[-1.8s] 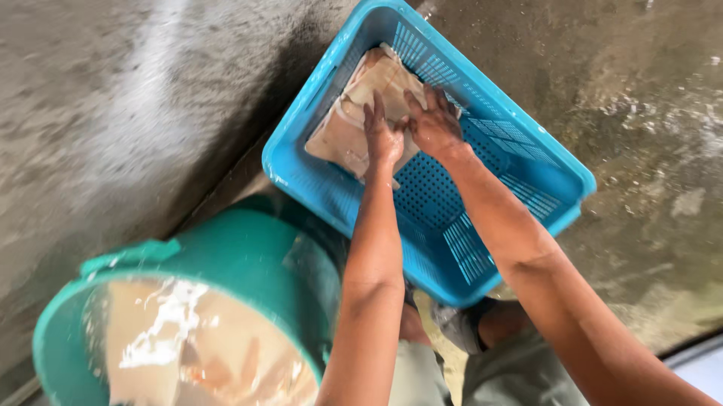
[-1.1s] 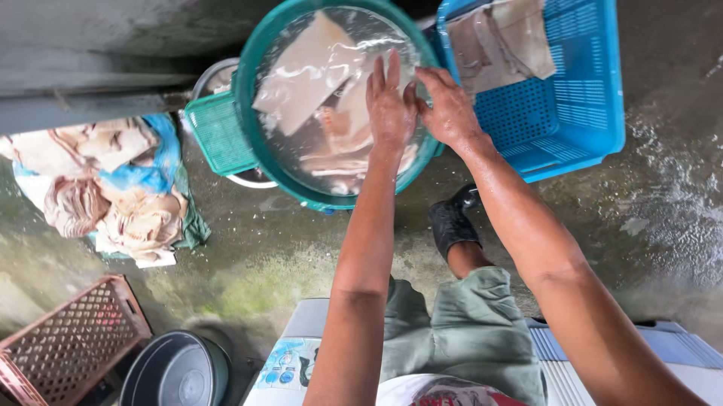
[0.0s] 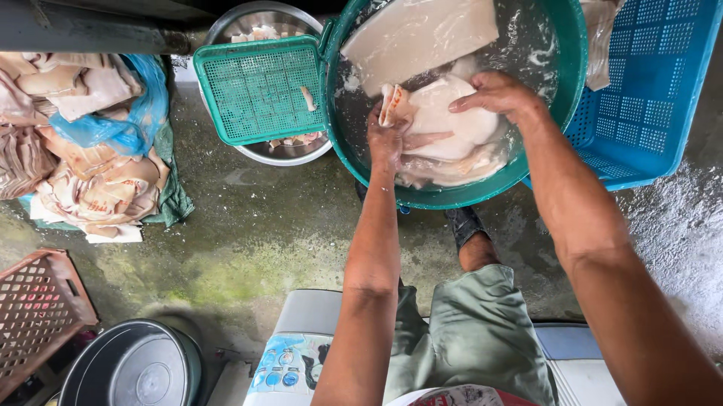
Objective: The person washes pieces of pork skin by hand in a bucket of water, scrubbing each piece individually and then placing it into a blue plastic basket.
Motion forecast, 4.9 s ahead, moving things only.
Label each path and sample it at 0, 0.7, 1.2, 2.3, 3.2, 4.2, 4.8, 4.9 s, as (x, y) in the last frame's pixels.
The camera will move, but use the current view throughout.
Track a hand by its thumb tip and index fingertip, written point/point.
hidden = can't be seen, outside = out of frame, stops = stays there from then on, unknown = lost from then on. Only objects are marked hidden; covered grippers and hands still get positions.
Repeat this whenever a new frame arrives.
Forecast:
pinkish pork skin piece with red mark: (441, 115) (423, 90) (415, 113) (421, 102) (401, 99) (415, 115) (429, 117) (435, 114)
left hand: (408, 118)/(386, 103) (398, 95)/(386, 84) (401, 103)/(400, 98) (405, 110)/(406, 109) (401, 114)/(416, 112) (382, 111)/(413, 104) (417, 119)/(420, 109) (424, 125)/(422, 111)
right hand: (454, 109)/(459, 97) (427, 97)/(432, 64) (430, 91)/(450, 71) (440, 101)/(459, 78) (413, 116)/(419, 95) (432, 132)/(435, 117) (438, 134)/(440, 114) (455, 118)/(459, 104)

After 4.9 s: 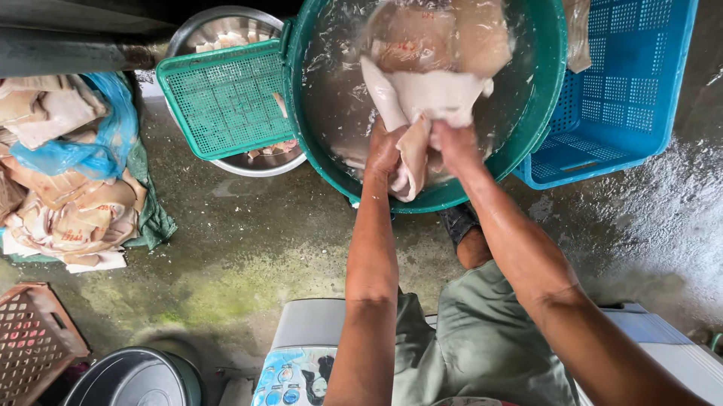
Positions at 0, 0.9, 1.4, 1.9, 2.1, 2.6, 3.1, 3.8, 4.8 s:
pinkish pork skin piece with red mark: (418, 115) (415, 108) (406, 94) (414, 104) (413, 116) (403, 103) (400, 90) (392, 88) (394, 102)
left hand: (407, 128)/(404, 113) (402, 133)/(395, 118) (412, 97)/(382, 93) (398, 94)/(404, 94) (397, 92)/(402, 91) (389, 108)/(397, 102) (362, 103)/(392, 95) (380, 98)/(403, 90) (387, 105)/(390, 95)
right hand: (438, 119)/(440, 104) (424, 94)/(425, 70) (413, 90)/(416, 95) (422, 87)/(406, 83) (430, 89)/(399, 83) (388, 129)/(392, 88) (392, 142)/(382, 116) (388, 100)/(400, 73) (386, 83)/(402, 58)

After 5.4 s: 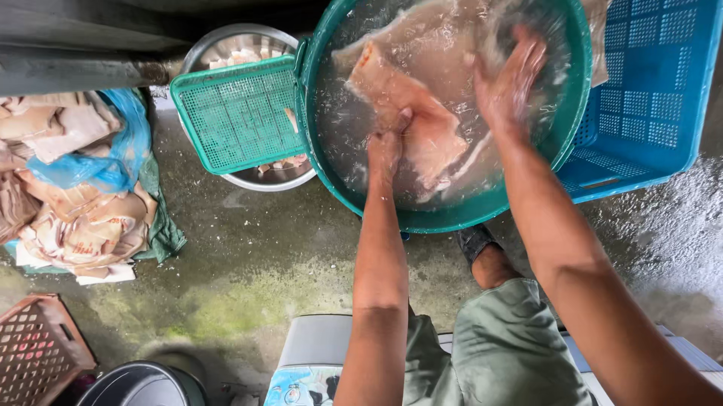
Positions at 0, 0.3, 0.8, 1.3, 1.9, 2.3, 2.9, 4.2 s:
pinkish pork skin piece with red mark: (409, 111) (416, 115) (381, 82) (365, 78) (380, 70) (364, 79) (378, 87) hidden
pale stamped pork skin piece: (495, 51) (484, 40) (417, 112) (406, 113) (413, 98) (391, 115) (400, 113) (411, 97)
large rectangular pork skin sheet: (409, 36) (409, 36) (409, 36) (409, 36) (409, 36) (409, 36) (409, 36) (470, 65)
left hand: (409, 118)/(407, 118) (405, 118)/(406, 115) (388, 110)/(405, 101) (372, 107)/(391, 101) (370, 112)/(396, 96) (360, 114)/(383, 99) (378, 115)/(395, 105) (399, 111)/(407, 110)
right hand: (469, 58)/(517, 37) (490, 48)/(494, 33) (426, 102)/(446, 65) (390, 126)/(401, 68) (416, 130)/(417, 121) (393, 120)/(400, 111) (406, 140)/(397, 103) (497, 128)/(506, 112)

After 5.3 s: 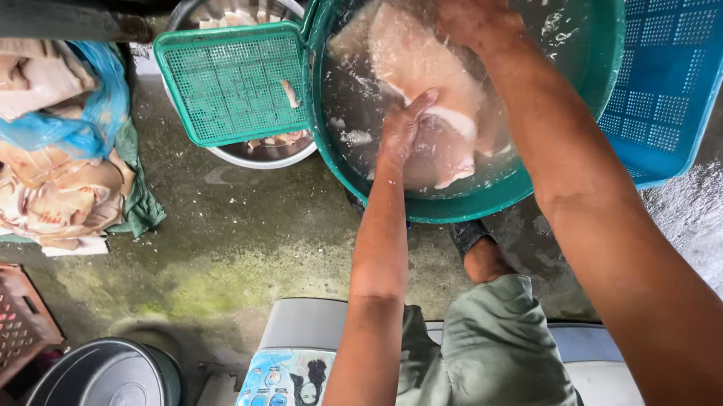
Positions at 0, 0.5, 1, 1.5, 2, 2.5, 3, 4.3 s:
pale stamped pork skin piece: (420, 68) (394, 71) (380, 71) (363, 74) (372, 81) (416, 85) (412, 87) hidden
large rectangular pork skin sheet: hidden (451, 61) (440, 109) (436, 76) (428, 83) (467, 74) (454, 80) (433, 80)
left hand: (428, 92)/(411, 90) (409, 95)/(419, 89) (404, 99)/(412, 97) (406, 97)/(413, 93) (404, 97)/(409, 95) (431, 101)/(427, 102) (420, 100)/(419, 100) (419, 110)/(413, 97)
right hand: (446, 20)/(445, 7) (459, 103)/(449, 78) (390, 73)/(380, 43) (395, 134)/(391, 93) (440, 109)/(470, 58) (486, 85)/(477, 68) (459, 99)/(465, 74) (455, 111)/(455, 79)

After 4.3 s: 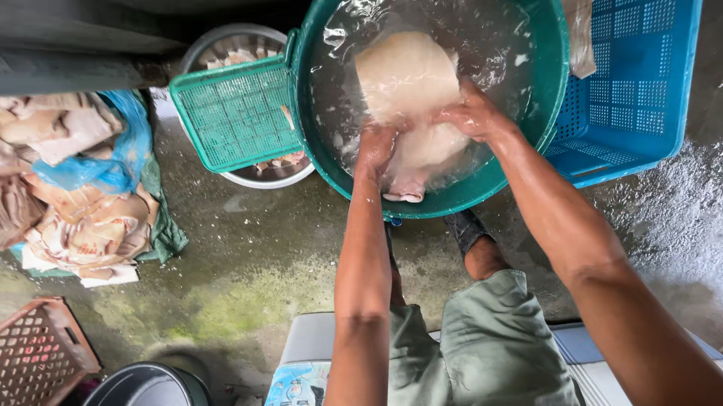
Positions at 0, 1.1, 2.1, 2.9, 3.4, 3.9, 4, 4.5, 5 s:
pinkish pork skin piece with red mark: hidden (448, 17) (482, 24) (552, 36) outside (577, 88) (552, 88) hidden hidden
large rectangular pork skin sheet: (411, 90) (465, 73) (486, 80) (548, 96) outside (578, 120) (555, 117) (489, 115) (487, 113)
left hand: (404, 118)/(399, 107) (449, 111)/(443, 92) (474, 115)/(468, 98) (526, 129)/(522, 105) (713, 145)/(701, 100) (564, 138)/(556, 113) (547, 138)/(535, 115) (483, 132)/(464, 112) (487, 145)/(491, 129)
right hand: (439, 116)/(435, 87) (468, 110)/(472, 91) (490, 115)/(495, 95) (538, 135)/(550, 115) (708, 154)/outside (588, 149)/(592, 132) (564, 148)/(566, 134) (493, 138)/(503, 124) (495, 133)/(512, 125)

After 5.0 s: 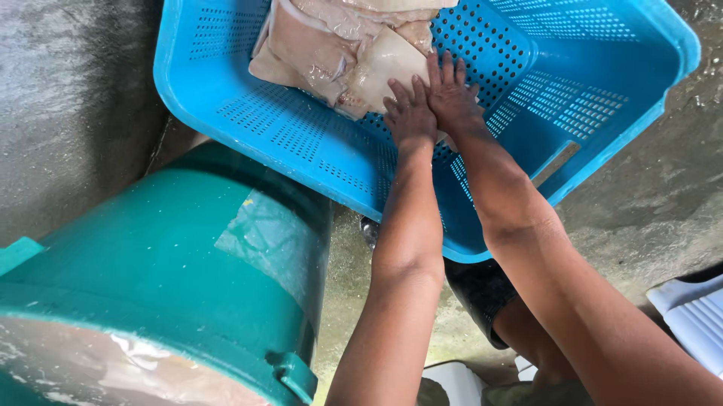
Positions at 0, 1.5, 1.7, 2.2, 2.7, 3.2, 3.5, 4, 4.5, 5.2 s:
angular pork skin piece: hidden (207, 249) (186, 255) (129, 299) (189, 241) (224, 235) (190, 276) (235, 276) (225, 271) hidden
pork skin piece with red numbers: hidden hidden hidden (41, 402) (41, 402) (14, 404) outside (62, 387) (78, 382) (38, 394)
left hand: (424, 105)/(416, 78) (179, 277)/(189, 233) (190, 264)/(206, 228) (146, 302)/(147, 277) (183, 259)/(200, 235) (212, 253)/(229, 229) (160, 298)/(191, 241) (173, 270)/(191, 234) (175, 277)/(199, 234) (193, 252)/(205, 218)
right hand: (419, 87)/(435, 53) (201, 264)/(190, 240) (194, 279)/(153, 248) (185, 334)/(140, 323) (233, 262)/(187, 246) (181, 189)/(181, 182) (148, 286)/(147, 251) (259, 285)/(220, 267) (233, 273)/(214, 273) (141, 298)/(122, 261)

